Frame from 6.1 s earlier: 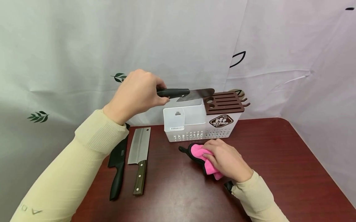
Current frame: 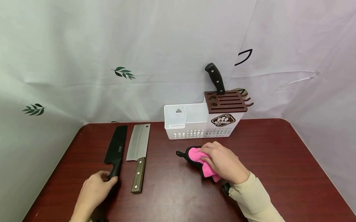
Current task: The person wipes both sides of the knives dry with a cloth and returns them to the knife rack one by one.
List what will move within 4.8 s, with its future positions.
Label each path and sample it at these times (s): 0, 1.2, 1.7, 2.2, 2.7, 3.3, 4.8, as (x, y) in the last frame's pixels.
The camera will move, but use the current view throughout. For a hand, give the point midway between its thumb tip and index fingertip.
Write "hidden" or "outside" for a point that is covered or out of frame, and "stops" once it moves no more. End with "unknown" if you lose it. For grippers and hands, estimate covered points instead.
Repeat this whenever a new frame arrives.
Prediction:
all-black kitchen knife: (116, 155) (112, 146) (134, 142) (154, 147) (169, 158) (182, 166) (182, 162)
pink and black cloth: (201, 160) (202, 154) (201, 147) (201, 143) (197, 147) (180, 163) (201, 143)
left hand: (108, 177) (105, 171) (124, 172) (138, 180) (148, 188) (160, 194) (161, 192)
right hand: (196, 157) (198, 152) (197, 145) (198, 143) (193, 148) (176, 166) (199, 143)

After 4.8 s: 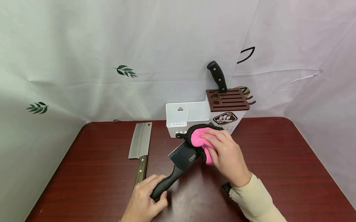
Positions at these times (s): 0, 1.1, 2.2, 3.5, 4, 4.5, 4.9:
pink and black cloth: (203, 141) (196, 152) (188, 156) (212, 137) (213, 134) (224, 127) (225, 126)
left hand: (163, 190) (160, 187) (165, 191) (160, 188) (158, 185) stops
right hand: (201, 141) (194, 154) (185, 156) (211, 136) (213, 134) (223, 126) (225, 126)

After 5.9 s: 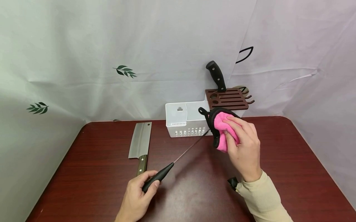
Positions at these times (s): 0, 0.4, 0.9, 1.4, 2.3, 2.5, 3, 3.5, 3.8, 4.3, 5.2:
pink and black cloth: (223, 126) (223, 126) (222, 126) (219, 129) (212, 135) (210, 138) (199, 145) (189, 154) (185, 158) (188, 163) (204, 148)
right hand: (223, 125) (223, 125) (222, 125) (219, 128) (211, 135) (209, 138) (196, 146) (185, 154) (181, 160) (182, 167) (203, 148)

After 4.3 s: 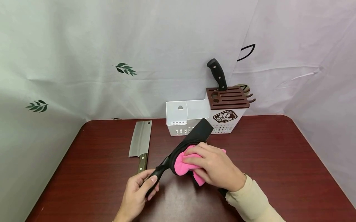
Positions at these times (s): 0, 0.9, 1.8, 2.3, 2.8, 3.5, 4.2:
all-black kitchen knife: (179, 157) (179, 158) (183, 161) (184, 162) (183, 162) (181, 161) (180, 161)
pink and black cloth: (188, 162) (205, 147) (212, 134) (204, 140) (192, 152) (188, 162) (204, 156)
right hand: (183, 166) (204, 147) (212, 133) (202, 141) (188, 153) (184, 166) (202, 158)

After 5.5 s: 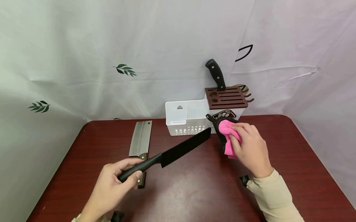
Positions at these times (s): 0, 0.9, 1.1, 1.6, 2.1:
all-black kitchen knife: (171, 156) (174, 108) (181, 99) (197, 89) (201, 83)
left hand: (138, 170) (139, 111) (148, 98) (170, 85) (181, 66)
right hand: (230, 132) (228, 133) (227, 134) (225, 135) (224, 136)

